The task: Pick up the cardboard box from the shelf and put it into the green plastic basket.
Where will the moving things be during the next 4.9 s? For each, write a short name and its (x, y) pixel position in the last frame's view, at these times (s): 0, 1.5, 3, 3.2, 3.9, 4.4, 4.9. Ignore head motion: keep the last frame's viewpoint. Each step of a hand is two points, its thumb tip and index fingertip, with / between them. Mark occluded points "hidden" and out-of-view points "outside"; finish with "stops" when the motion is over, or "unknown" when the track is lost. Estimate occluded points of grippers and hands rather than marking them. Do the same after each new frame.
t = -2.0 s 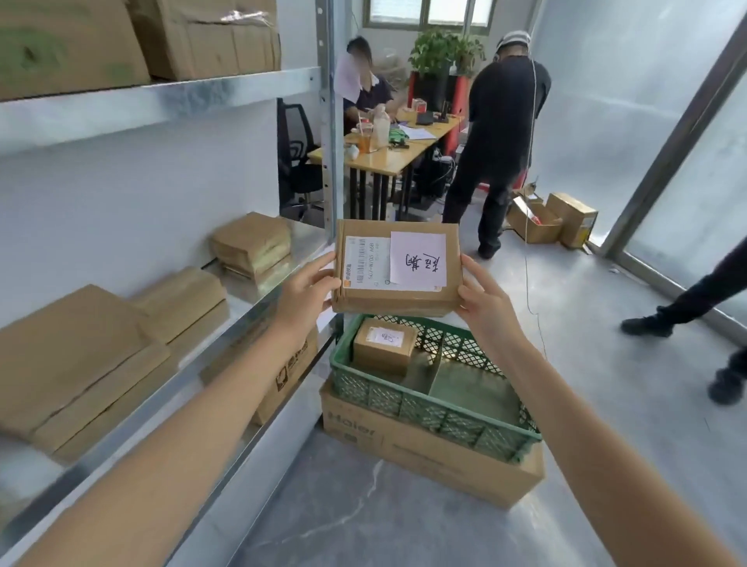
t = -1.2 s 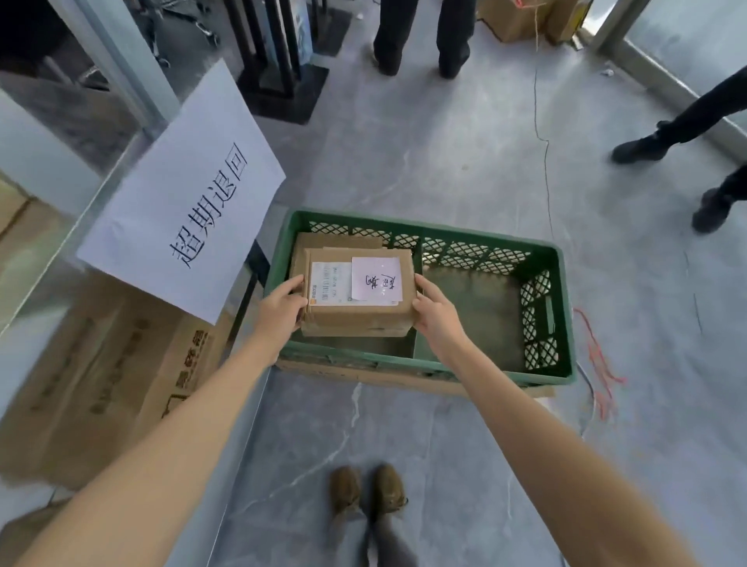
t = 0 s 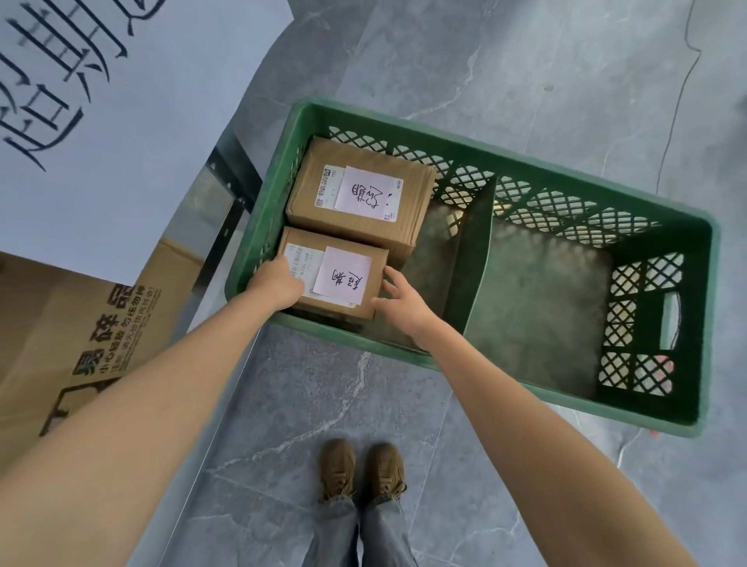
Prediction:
small cardboard box with pink note: (331, 275) (328, 293) stops

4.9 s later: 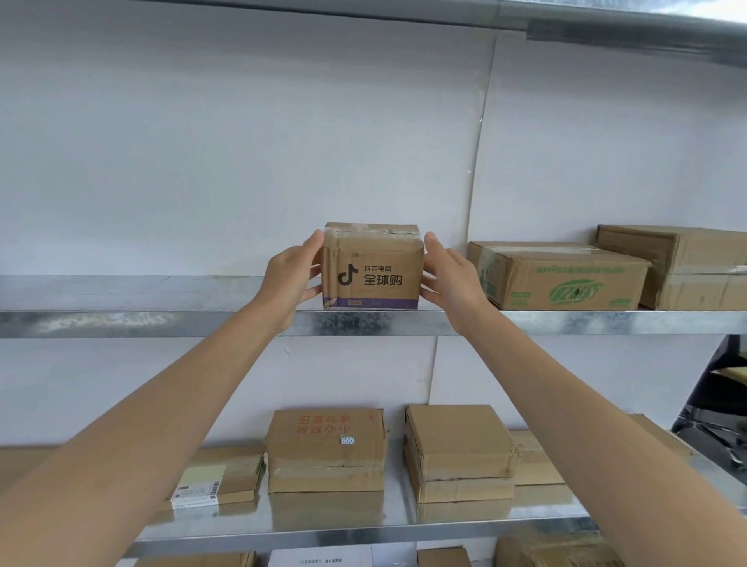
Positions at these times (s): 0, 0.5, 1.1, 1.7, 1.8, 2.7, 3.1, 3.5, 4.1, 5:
small cardboard box with TikTok logo and purple stripe: (372, 267) (373, 256) (376, 264) (378, 248) (377, 249) (448, 266) (640, 380) outside outside outside
left hand: (324, 233)/(334, 249) (324, 267)/(333, 250) (325, 270)/(329, 245) (335, 253)/(327, 249) (334, 258)/(329, 236) (393, 294)/(384, 247) (556, 397)/(557, 350) outside outside outside
right hand: (424, 238)/(422, 260) (426, 270)/(413, 245) (421, 275)/(411, 249) (425, 249)/(428, 258) (427, 260)/(424, 239) (515, 301)/(497, 253) outside/(724, 376) outside outside outside

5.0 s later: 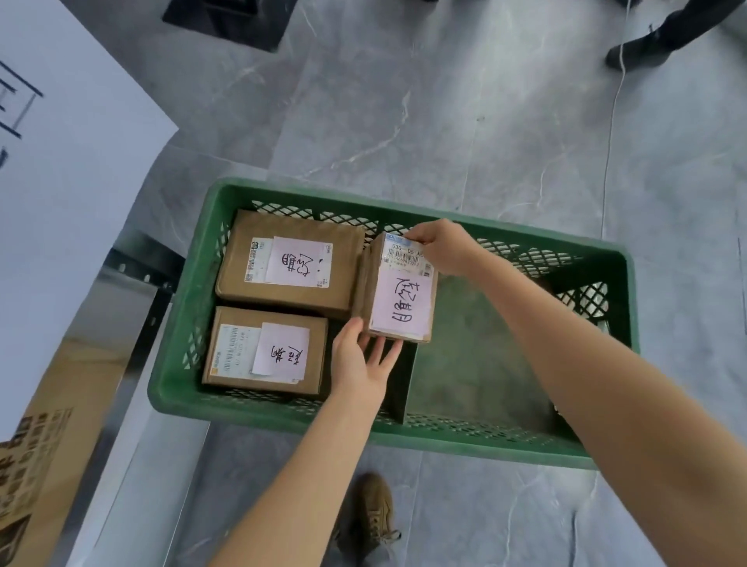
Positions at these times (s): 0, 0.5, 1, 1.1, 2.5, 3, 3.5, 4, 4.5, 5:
small cardboard box with TikTok logo and purple stripe: (397, 286) (385, 278) (384, 274) (385, 273) hidden hidden hidden hidden hidden hidden
left hand: (370, 317)/(371, 317) (366, 306)/(363, 306) (360, 314)/(358, 318) (353, 313)/(350, 319) unknown
right hand: (429, 243)/(402, 239) (413, 238)/(393, 237) (406, 242)/(396, 233) (403, 242)/(401, 246) unknown

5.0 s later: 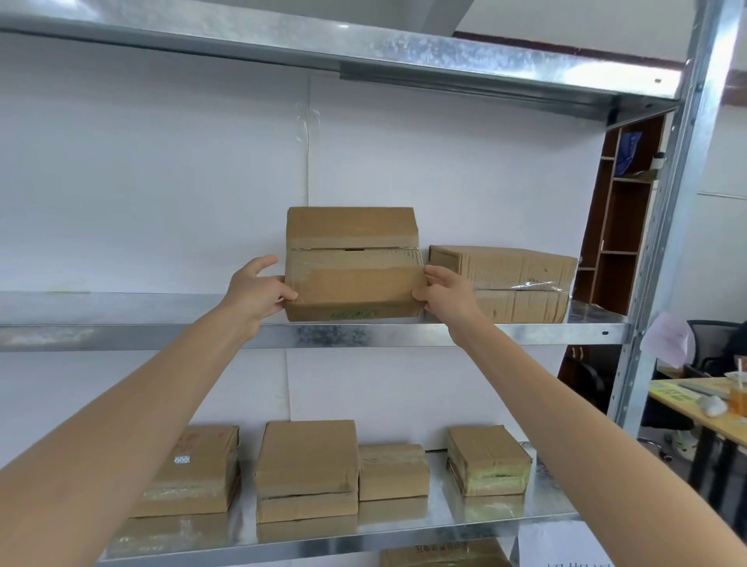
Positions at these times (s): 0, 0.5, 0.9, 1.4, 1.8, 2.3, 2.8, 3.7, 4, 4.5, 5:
cardboard box with green logo: (354, 263) (362, 261) (356, 264) (362, 261) (372, 262) (366, 272) (362, 276) (349, 260) (335, 263) (317, 263) (312, 262)
left hand: (293, 297)/(282, 261) (299, 290)/(299, 265) (297, 299)/(291, 262) (277, 245)/(296, 281) (311, 248)/(318, 262) (301, 276)/(307, 252) (302, 289)/(299, 263) (288, 299)/(284, 253) (275, 295)/(273, 258) (259, 298)/(256, 257) (375, 247)/(365, 213)
right hand: (416, 294)/(421, 270) (420, 294)/(418, 281) (404, 279)/(412, 251) (426, 251)/(410, 267) (424, 268)/(422, 273) (419, 298)/(418, 279) (426, 289)/(429, 263) (418, 305)/(415, 253) (391, 289)/(395, 253) (362, 288)/(369, 260) (399, 250)/(409, 232)

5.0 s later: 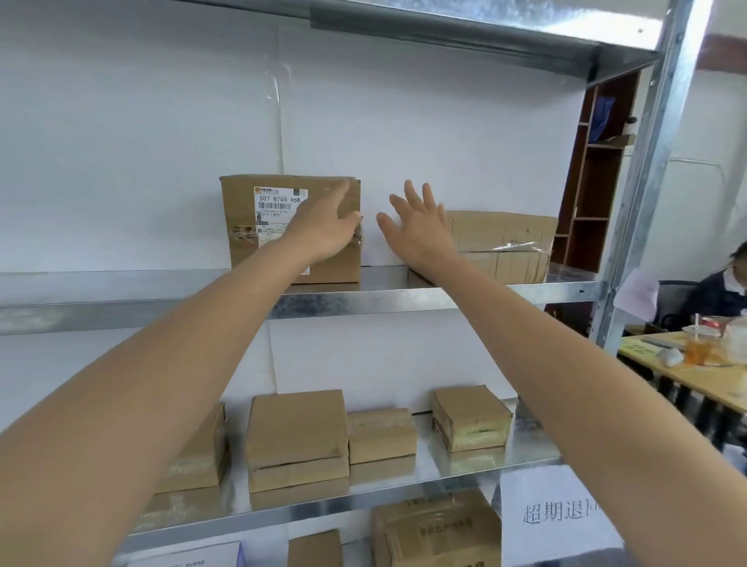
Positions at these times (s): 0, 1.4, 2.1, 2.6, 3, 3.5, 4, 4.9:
cardboard box marked 7786 with pink note: (496, 247) (487, 247) (488, 235) (478, 220) (479, 232) (481, 224) (480, 219) (475, 217)
left hand: (358, 209)/(345, 174) (453, 210)/(446, 222) (450, 220)/(435, 211) (437, 257)/(421, 207) (432, 251)/(427, 218) (466, 235)/(423, 207) (441, 249)/(425, 215) (447, 217)/(425, 233)
right hand: (382, 213)/(391, 195) (555, 218)/(527, 231) (560, 226)/(551, 226) (549, 255)/(543, 212) (538, 230)/(533, 230) (558, 208)/(531, 220) (550, 258)/(536, 227) (545, 240)/(531, 220)

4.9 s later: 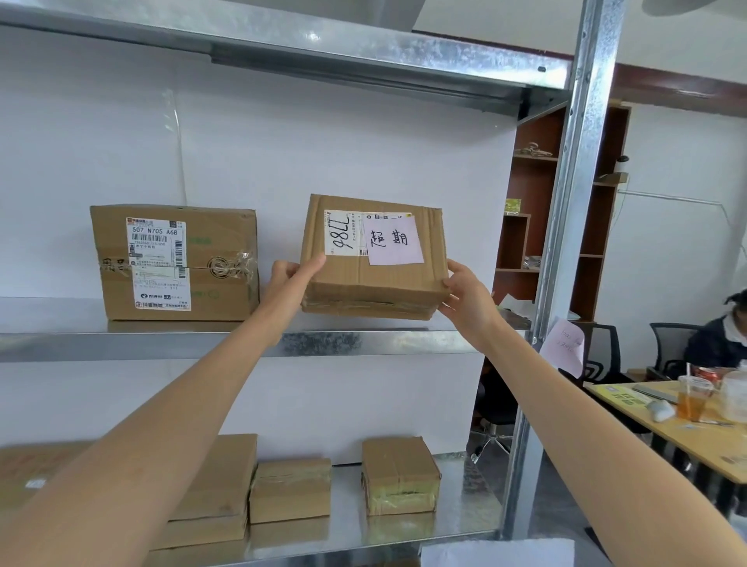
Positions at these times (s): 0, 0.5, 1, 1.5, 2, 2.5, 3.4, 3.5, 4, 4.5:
cardboard box marked 7786 with pink note: (373, 256) (387, 259) (446, 361) outside outside outside outside outside outside outside
left hand: (323, 256)/(310, 272) (328, 287)/(316, 241) (372, 396)/(361, 335) outside/(496, 560) outside outside outside outside outside outside
right hand: (444, 283)/(435, 261) (463, 310)/(456, 253) (550, 424)/(527, 346) outside outside unknown

